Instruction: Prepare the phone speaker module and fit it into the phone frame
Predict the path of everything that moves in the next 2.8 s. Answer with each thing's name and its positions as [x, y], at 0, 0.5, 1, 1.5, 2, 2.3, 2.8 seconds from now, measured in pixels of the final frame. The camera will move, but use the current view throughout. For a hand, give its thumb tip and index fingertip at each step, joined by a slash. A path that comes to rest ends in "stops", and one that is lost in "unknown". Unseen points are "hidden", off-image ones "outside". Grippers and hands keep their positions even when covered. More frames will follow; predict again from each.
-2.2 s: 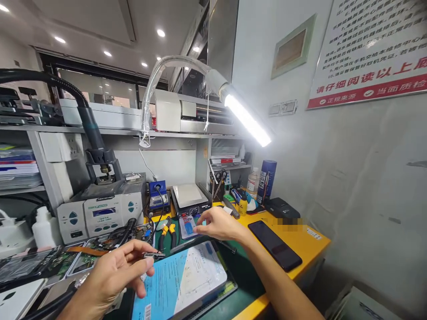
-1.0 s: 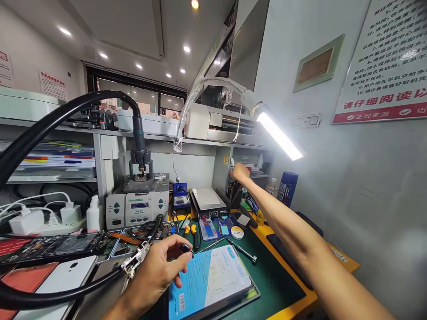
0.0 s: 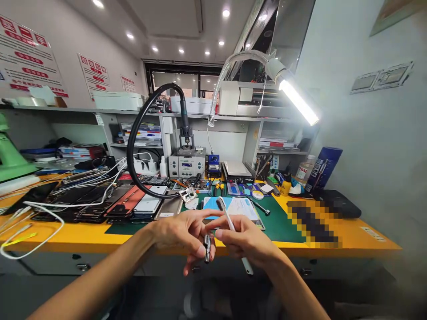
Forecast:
small phone speaker module: [207, 247] [182, 285] [144, 288] [141, 260] outside outside outside
white toothbrush: [234, 235] [213, 269] [178, 294] [127, 310] outside [87, 310] [173, 313]
left hand: [208, 254]/[227, 218] [179, 298]/[200, 268] [146, 292]/[141, 309] [139, 259]/[131, 275] outside outside outside
right hand: [213, 233]/[207, 232] [184, 276]/[189, 273] [150, 277]/[154, 284] unknown

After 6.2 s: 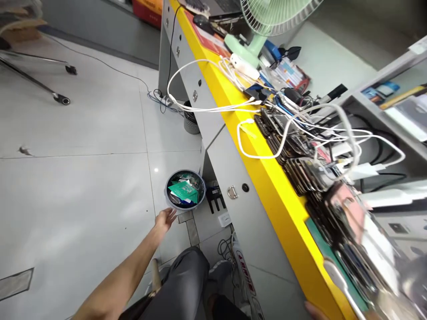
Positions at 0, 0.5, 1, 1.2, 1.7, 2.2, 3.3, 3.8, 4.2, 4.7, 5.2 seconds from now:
white toothbrush: hidden hidden [351, 316] outside outside outside outside outside outside outside outside
round waste bin: [185, 190] [187, 191] [174, 229] [177, 246] stops
left hand: [173, 205]/[174, 206] [174, 199]/[174, 199] [159, 242]/[160, 241] [153, 252]/[154, 251] outside outside outside outside outside outside outside

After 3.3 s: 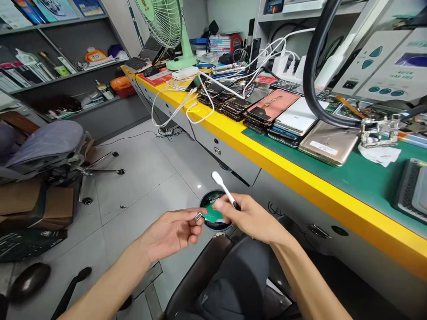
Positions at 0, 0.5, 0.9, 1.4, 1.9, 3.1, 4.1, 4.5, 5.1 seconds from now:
white toothbrush: [234, 202] [220, 227] [221, 224] [229, 219] [227, 220] [228, 223] [228, 225] [226, 230] [232, 221]
right hand: [216, 206]/[216, 221] [216, 221]/[221, 240] [218, 219]/[217, 233] [220, 216]/[221, 225] [219, 217]/[222, 232] [222, 220]/[222, 228] [223, 223]/[219, 231] [223, 224]/[219, 235] [227, 220]/[222, 224]

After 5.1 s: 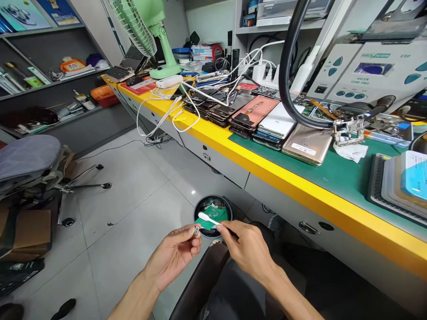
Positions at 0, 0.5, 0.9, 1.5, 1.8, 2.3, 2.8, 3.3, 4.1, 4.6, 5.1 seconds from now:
small phone speaker module: [197, 230] [199, 228] [197, 228] [199, 232] [198, 229] [196, 229] [199, 227] [204, 228] [205, 234] [202, 237] [201, 237]
white toothbrush: [225, 228] [227, 232] [227, 233] [227, 237] [228, 235] [225, 236] [231, 240] [225, 242] [226, 232] [225, 237] [223, 241]
left hand: [196, 227]/[196, 226] [197, 225]/[198, 226] [196, 224]/[197, 227] [196, 226]/[198, 227] [197, 225]/[198, 227] [195, 225]/[197, 226] [198, 224]/[202, 224] [200, 232]/[203, 226] [202, 235]/[203, 252] [200, 245]/[205, 235] [197, 246]/[204, 235]
right hand: [221, 227]/[216, 232] [220, 228]/[216, 242] [223, 230]/[219, 245] [222, 234]/[217, 245] [224, 233]/[218, 244] [223, 234]/[218, 244] [215, 227]/[225, 246] [208, 224]/[213, 239] [205, 233]/[207, 237] [205, 229]/[209, 239] [202, 235]/[209, 242]

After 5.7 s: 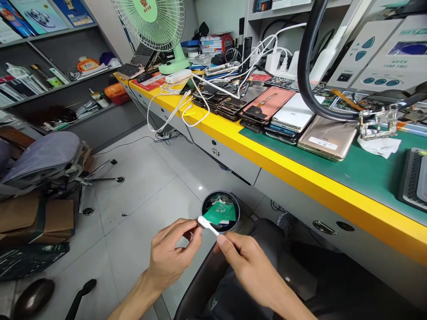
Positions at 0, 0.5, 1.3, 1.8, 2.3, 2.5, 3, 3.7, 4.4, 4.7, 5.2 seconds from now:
small phone speaker module: [199, 224] [201, 222] [205, 221] [205, 224] [204, 220] [206, 222] [208, 221] [215, 229] [209, 229] [208, 228] [212, 232]
white toothbrush: [223, 240] [229, 235] [236, 232] [235, 228] [231, 228] [236, 227] [236, 229] [235, 235] [237, 232] [237, 240] [241, 230]
left hand: [198, 229]/[202, 227] [200, 230]/[204, 223] [203, 219]/[205, 221] [204, 219]/[204, 220] [203, 217]/[204, 219] [205, 217]/[205, 218] [207, 218]/[209, 218] [217, 229]/[218, 233] [212, 227]/[206, 240] [212, 224]/[207, 238] [215, 227]/[209, 243]
right hand: [219, 235]/[220, 258] [224, 231]/[227, 252] [232, 228]/[238, 249] [231, 227]/[225, 231] [230, 226]/[224, 230] [231, 225]/[226, 232] [231, 225]/[233, 243] [217, 226]/[220, 237] [231, 230]/[233, 247] [232, 233]/[234, 251] [236, 231]/[234, 244]

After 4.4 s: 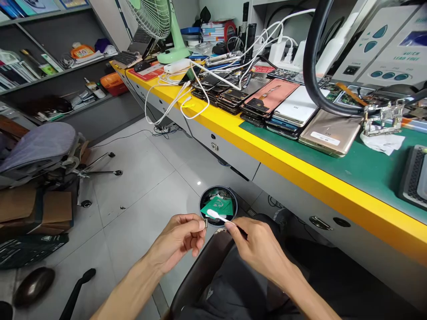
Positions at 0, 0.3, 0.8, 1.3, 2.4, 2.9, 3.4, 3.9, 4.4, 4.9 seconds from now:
small phone speaker module: [206, 223] [205, 222] [209, 226] [207, 312] outside outside [159, 296] [174, 281] [189, 236] [186, 235]
white toothbrush: [234, 226] [233, 234] [238, 224] [246, 315] outside outside outside [209, 291] [214, 262] [212, 253]
left hand: [209, 222]/[202, 234] [209, 218]/[203, 231] [212, 221]/[205, 237] [211, 304]/outside outside outside [157, 300]/[167, 296] [174, 273]/[175, 286] [185, 233]/[187, 235] [183, 230]/[186, 232]
right hand: [228, 225]/[229, 240] [228, 227]/[230, 244] [232, 225]/[230, 238] outside/[202, 294] outside outside outside/[188, 318] [203, 295]/[195, 278] [209, 261]/[201, 247] [208, 251]/[200, 239]

